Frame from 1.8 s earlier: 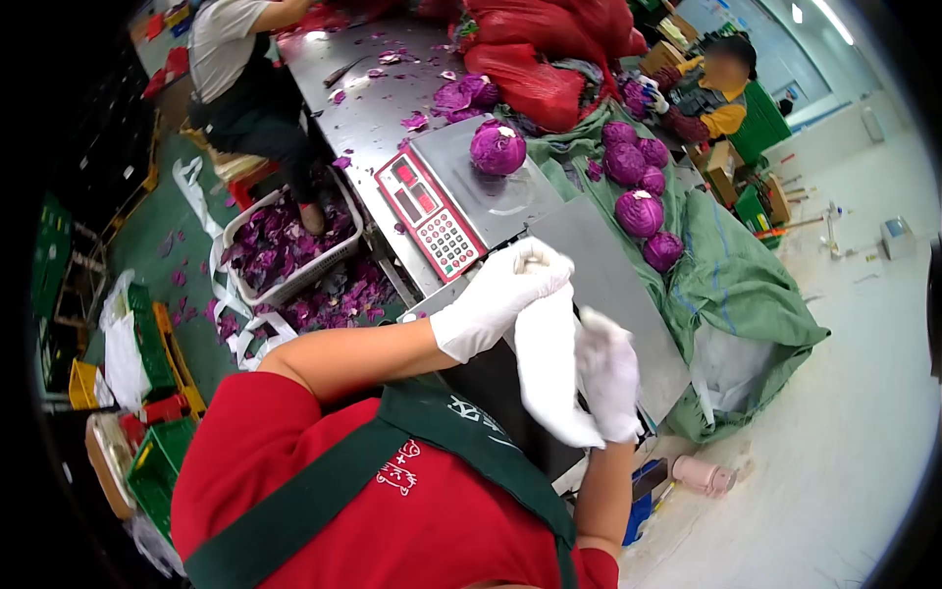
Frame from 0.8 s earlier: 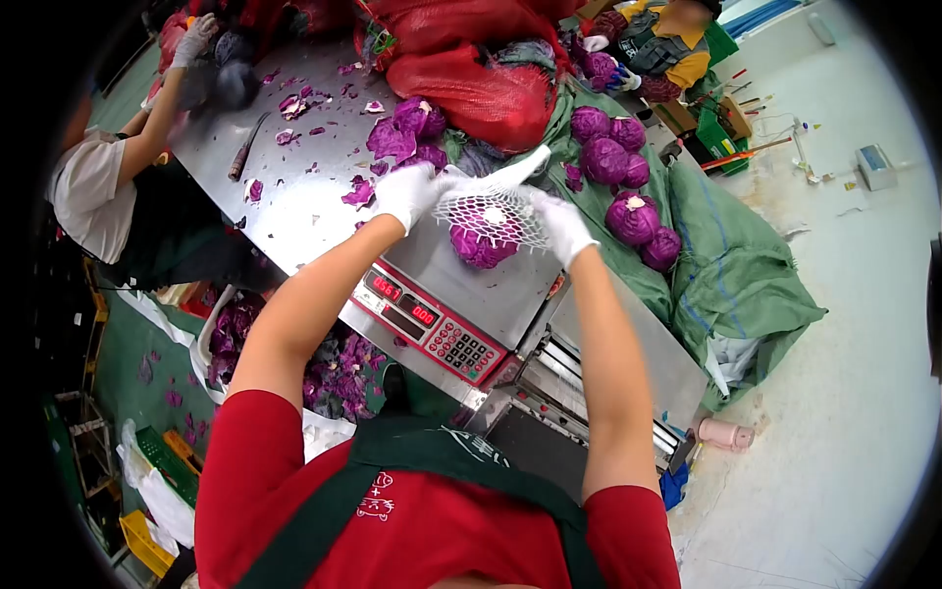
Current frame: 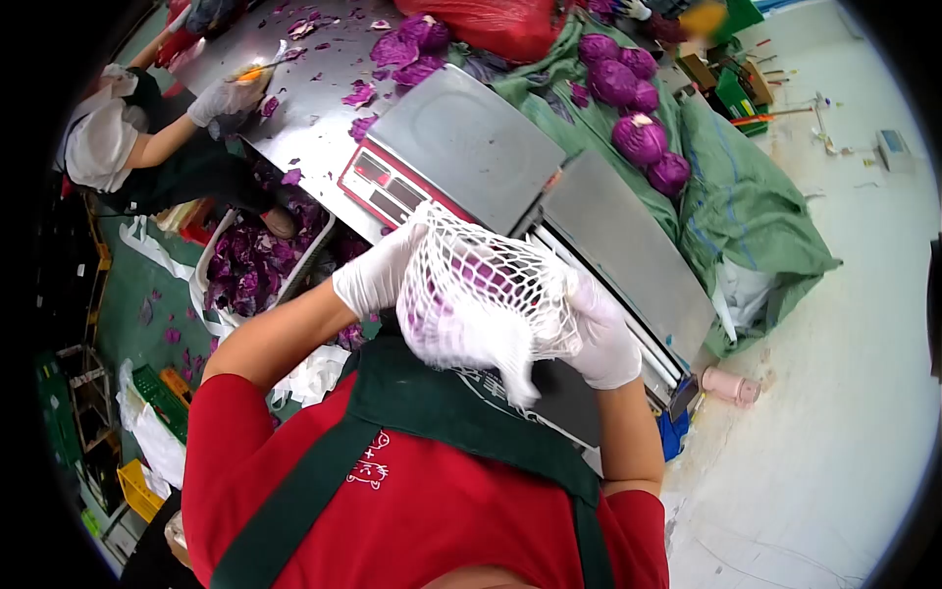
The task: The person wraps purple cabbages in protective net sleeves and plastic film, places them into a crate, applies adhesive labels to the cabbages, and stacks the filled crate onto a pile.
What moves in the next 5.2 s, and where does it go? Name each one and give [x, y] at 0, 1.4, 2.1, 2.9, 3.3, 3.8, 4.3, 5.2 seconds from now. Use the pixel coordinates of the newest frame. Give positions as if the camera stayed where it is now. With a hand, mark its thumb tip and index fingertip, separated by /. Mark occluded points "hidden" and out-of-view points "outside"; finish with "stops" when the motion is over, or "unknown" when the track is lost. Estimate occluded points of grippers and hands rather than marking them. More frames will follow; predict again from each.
purple cabbage: [459, 306] [670, 291] [673, 292] [655, 351] [586, 402] [575, 420] [515, 414] [551, 495]
white foam net sleeve: [483, 299] [669, 293] [672, 294] [654, 351] [585, 402] [574, 420] [515, 414] [551, 495]
clear plastic film: hidden hidden [630, 338] [643, 345] [584, 384] [567, 419] [512, 413] [547, 489]
left hand: [436, 207]/[482, 235] [679, 293]/[692, 251] [602, 284]/[592, 289] [668, 317]/[644, 347] [596, 371]/[582, 393] [534, 356]/[535, 376] [533, 428]/[526, 426] [606, 468]/[613, 461]
right hand: [575, 271]/[517, 248] [697, 276]/[690, 266] [684, 380]/[682, 383] [666, 386]/[652, 353] [607, 425]/[586, 407] [618, 445]/[617, 431] [514, 415]/[502, 406] [591, 521]/[592, 492]

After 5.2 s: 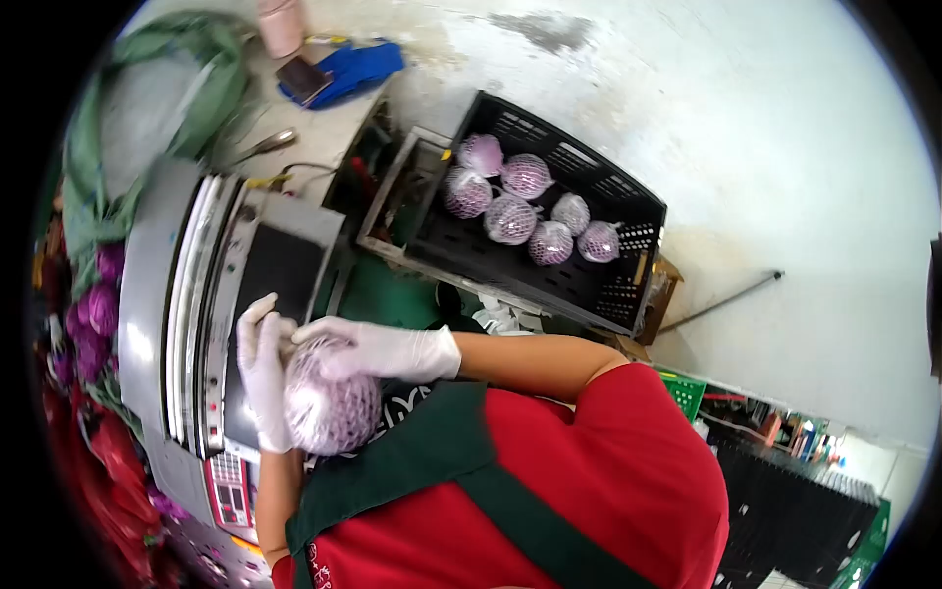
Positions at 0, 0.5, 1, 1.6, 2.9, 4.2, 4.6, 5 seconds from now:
purple cabbage: [330, 395] [588, 280] [572, 219] hidden hidden hidden hidden hidden
white foam net sleeve: [330, 395] [588, 280] [572, 219] hidden hidden hidden hidden hidden
clear plastic film: [330, 395] [588, 280] [572, 219] hidden hidden hidden hidden hidden
purple cabbage: [98, 318] [98, 318] [98, 318] [98, 318] [103, 430] [156, 467] stops
white foam net sleeve: hidden hidden hidden hidden hidden hidden [114, 266] [130, 348]
left hand: [276, 317]/[271, 297] [428, 236]/[433, 236] [379, 252]/[385, 251] [100, 356]/[81, 362] [88, 434]/[85, 436] [140, 475]/[130, 482] [98, 394]/[93, 391] [135, 421]/[132, 412]
right hand: [321, 367]/[298, 350] [599, 263]/[592, 258] [587, 215]/[594, 230] [323, 183]/[322, 186] [322, 191]/[323, 200] [172, 131]/[177, 120] [108, 273]/[113, 268] [119, 343]/[127, 345]

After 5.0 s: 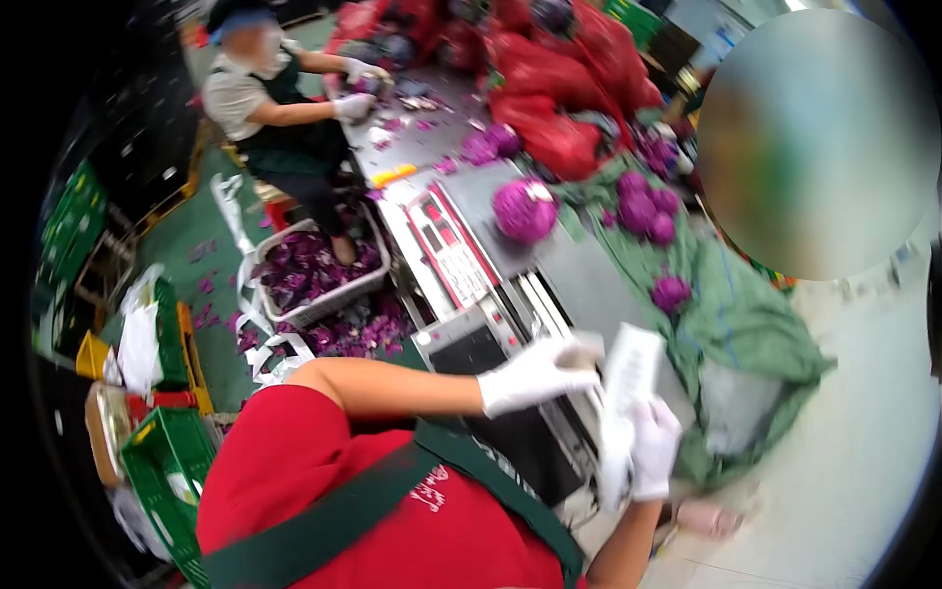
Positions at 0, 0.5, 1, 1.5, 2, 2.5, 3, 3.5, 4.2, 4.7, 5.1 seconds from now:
purple cabbage: [524, 211] [524, 211] [524, 211] [524, 211] [469, 224] [417, 249] [516, 348] [647, 353] [657, 363] [648, 364] [655, 354]
white foam net sleeve: [626, 405] [570, 429] [530, 298] [535, 197] [475, 208] [447, 228] [516, 347] [650, 354] [659, 361] [659, 359] [658, 352]
left hand: [596, 372]/[600, 357] [566, 337]/[564, 325] [529, 276]/[529, 282] [494, 167]/[487, 169] [460, 188]/[480, 197] [449, 191]/[469, 201] [493, 237]/[523, 258] [674, 308]/[675, 313] [656, 370]/[690, 333] [683, 336]/[686, 330] [633, 353]/[655, 347]
right hand: [639, 402]/[630, 402] [599, 388]/[578, 387] [579, 279]/[579, 270] [577, 204]/[584, 220] [524, 191]/[517, 191] [522, 193]/[493, 196] [582, 356]/[556, 325] [694, 356]/[681, 336] [662, 369]/[681, 355] [670, 358]/[693, 347] [666, 391]/[678, 373]

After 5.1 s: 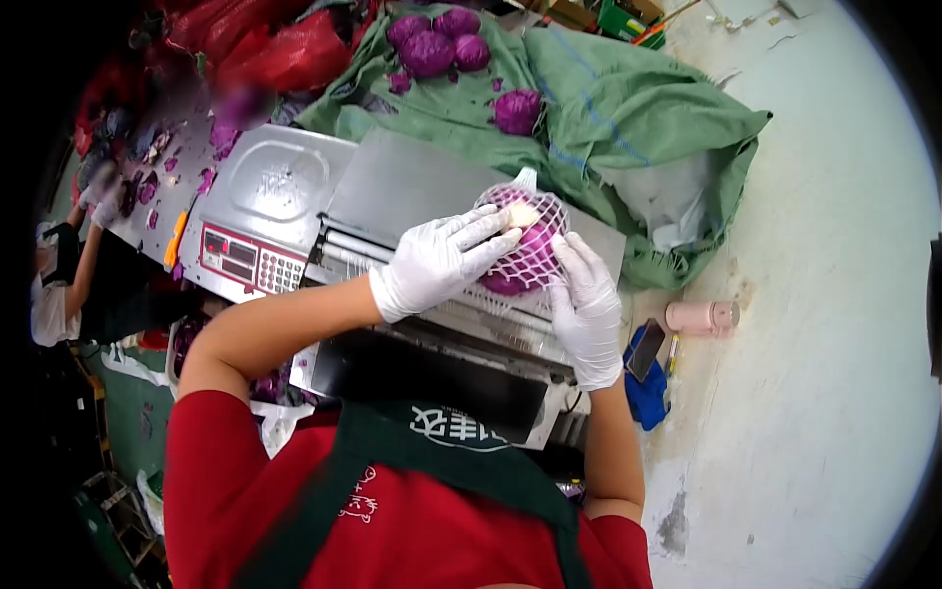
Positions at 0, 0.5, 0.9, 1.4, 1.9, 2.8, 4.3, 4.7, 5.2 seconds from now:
purple cabbage: [518, 241] [522, 235] [523, 246] [523, 246] [526, 204] [452, 423] [364, 482] [459, 504] [478, 570]
white foam net sleeve: [521, 236] [522, 234] [523, 244] [523, 244] [525, 204] [451, 426] [363, 485] [462, 509] [479, 571]
clear plastic film: hidden hidden hidden [497, 321] [500, 216] [427, 402] [367, 483] [467, 508] [482, 574]
left hand: [489, 254]/[512, 231] [494, 208]/[484, 190] [353, 254]/[392, 231] [394, 291]/[400, 304] [501, 221]/[513, 149] [386, 442]/[378, 425] [411, 438]/[413, 430] [484, 454]/[493, 442] [517, 493]/[515, 489]
right hand: [563, 274]/[565, 243] [587, 229]/[550, 218] [605, 319]/[615, 281] [590, 354]/[593, 357] [531, 236]/[559, 182] [498, 449]/[472, 424] [415, 444]/[401, 417] [502, 502]/[495, 492] [508, 577]/[501, 569]

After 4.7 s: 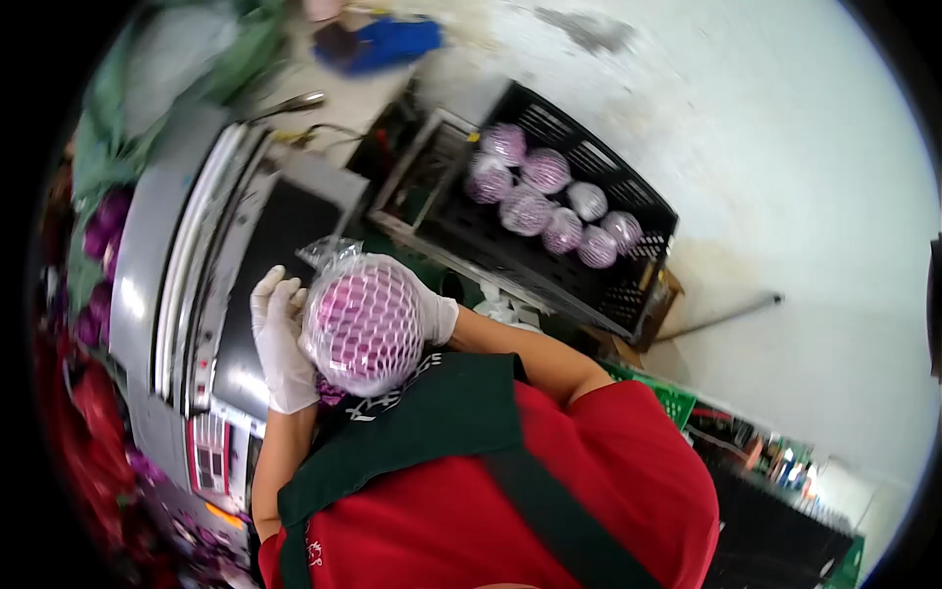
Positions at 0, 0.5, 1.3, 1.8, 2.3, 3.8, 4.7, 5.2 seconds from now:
purple cabbage: [364, 324] [593, 286] hidden hidden hidden hidden hidden hidden
white foam net sleeve: [364, 324] [594, 285] hidden hidden hidden hidden hidden hidden
clear plastic film: [361, 318] [596, 284] hidden hidden hidden hidden hidden hidden
purple cabbage: [81, 305] [81, 305] [81, 305] [121, 321] [101, 373] [140, 434] stops
white foam net sleeve: hidden hidden hidden hidden hidden hidden [128, 335] [161, 340]
left hand: [288, 285]/[281, 270] [408, 232]/[412, 231] [162, 360]/[151, 343] [117, 315]/[99, 325] [84, 401]/[90, 375] [177, 463]/[157, 480] [107, 369]/[102, 365] [146, 415]/[147, 406]
right hand: [373, 267]/[344, 277] [612, 256]/[603, 259] [344, 150]/[342, 145] [335, 150]/[339, 170] [333, 149]/[341, 169] [186, 89]/[184, 88] [130, 299]/[139, 296] [134, 346]/[151, 354]

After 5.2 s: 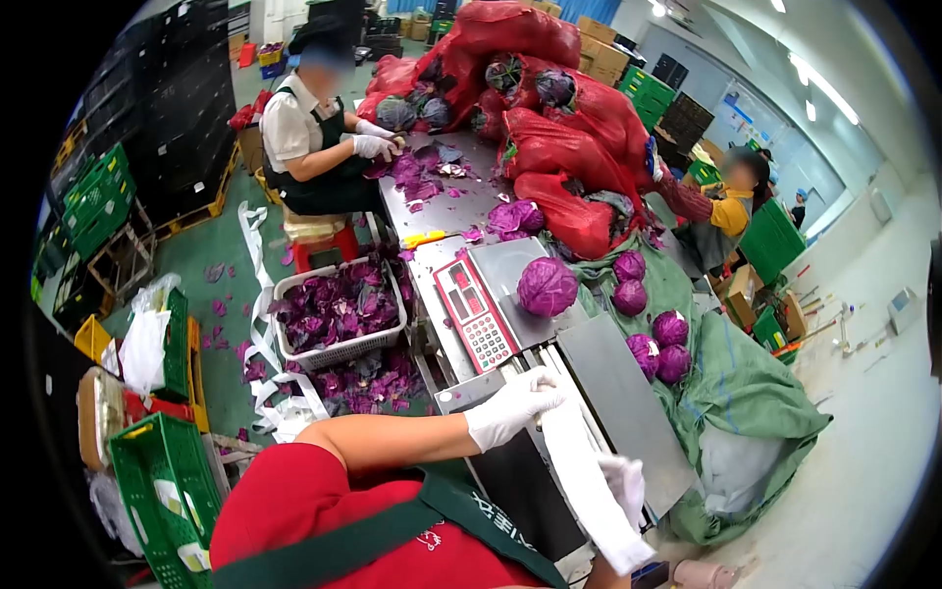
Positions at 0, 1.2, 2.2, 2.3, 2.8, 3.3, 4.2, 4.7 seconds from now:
purple cabbage: [546, 287] [546, 287] [491, 436] [498, 459] [610, 497] [655, 410] [675, 425] [666, 435]
white foam net sleeve: [589, 479] [547, 287] [496, 431] [501, 452] [618, 492] [654, 415] [684, 423] [673, 428]
left hand: [568, 397]/[568, 395] [521, 281]/[520, 277] [510, 337]/[527, 369] [521, 365]/[529, 392] [612, 427]/[627, 401] [664, 351]/[668, 360] [671, 423]/[694, 405] [686, 392]/[679, 400]
right hand: [607, 462]/[589, 455] [580, 286]/[570, 300] [558, 433]/[550, 427] [557, 474]/[552, 467] [627, 497]/[624, 467] [671, 433]/[671, 420] [728, 399]/[717, 405] [710, 394]/[704, 396]

